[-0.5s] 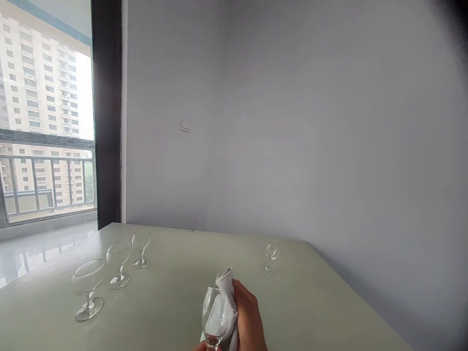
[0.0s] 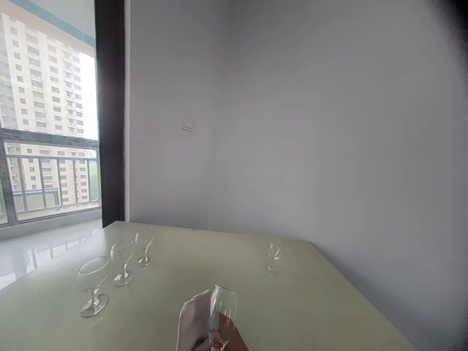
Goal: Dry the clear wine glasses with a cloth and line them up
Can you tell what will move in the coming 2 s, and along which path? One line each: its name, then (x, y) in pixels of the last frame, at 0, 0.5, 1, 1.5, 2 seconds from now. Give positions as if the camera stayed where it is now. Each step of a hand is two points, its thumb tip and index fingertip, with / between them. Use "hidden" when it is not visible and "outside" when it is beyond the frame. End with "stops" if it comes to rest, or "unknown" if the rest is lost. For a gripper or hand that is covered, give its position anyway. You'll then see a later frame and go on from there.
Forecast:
clear wine glass: hidden (215, 288) (218, 288) (199, 282) (189, 277)
light gray cloth: (227, 305) (227, 302) (229, 330) (215, 313) (205, 321)

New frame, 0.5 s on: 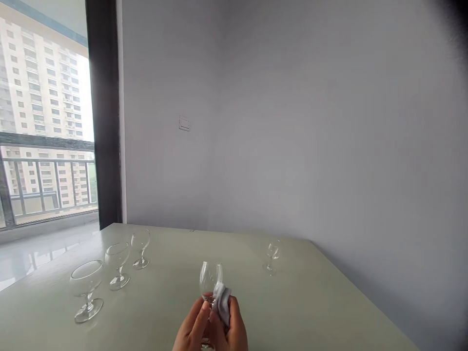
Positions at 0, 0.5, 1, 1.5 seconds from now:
clear wine glass: (211, 291) (214, 291) (194, 284) (185, 280)
light gray cloth: (223, 305) (226, 333) (211, 317) (202, 325)
left hand: (210, 303)/(216, 299) (217, 299)/(221, 305) (196, 284)/(210, 289) (188, 282)/(199, 284)
right hand: (217, 306)/(214, 302) (207, 344)/(198, 340) (218, 304)/(212, 317) (203, 318)/(203, 310)

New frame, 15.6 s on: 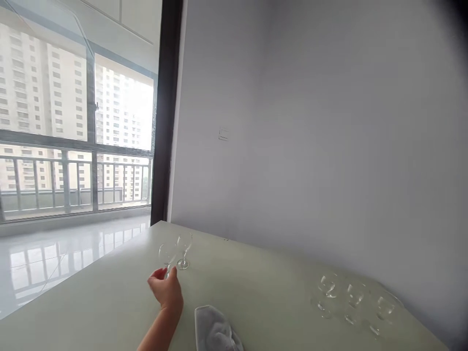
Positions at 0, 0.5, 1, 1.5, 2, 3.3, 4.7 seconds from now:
clear wine glass: (167, 259) (171, 257) (205, 266) (231, 287) (244, 309) (249, 296) (257, 294)
light gray cloth: (216, 331) (216, 331) (231, 320) (250, 309) (249, 320) (255, 314) (266, 316)
left hand: (176, 264)/(164, 265) (178, 261)/(167, 256) (205, 271)/(205, 268) (225, 288)/(226, 282) (229, 307)/(242, 294) (238, 295)/(244, 289) (246, 292)/(253, 284)

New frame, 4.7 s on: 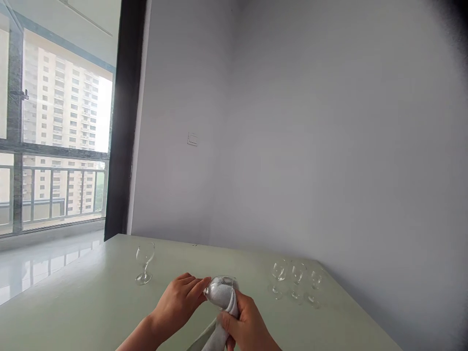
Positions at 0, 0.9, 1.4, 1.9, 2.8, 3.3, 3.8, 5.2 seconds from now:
clear wine glass: (216, 292) (206, 278) (213, 284) (212, 290) (197, 274) (203, 280) (197, 283) hidden
light gray cloth: (222, 310) (225, 282) (218, 275) (206, 289) (195, 288) (196, 318) (220, 305) (185, 299)
left hand: (206, 292)/(213, 283) (208, 284)/(214, 288) (212, 296)/(216, 315) (206, 302)/(220, 319) (184, 283)/(196, 273) (194, 284)/(209, 281) (199, 285)/(208, 288) unknown
right hand: (219, 310)/(213, 303) (231, 268)/(228, 265) (222, 278)/(216, 269) (222, 269)/(217, 298) (197, 306)/(188, 293) (205, 324)/(203, 329) (223, 281)/(222, 289) (190, 315)/(180, 311)

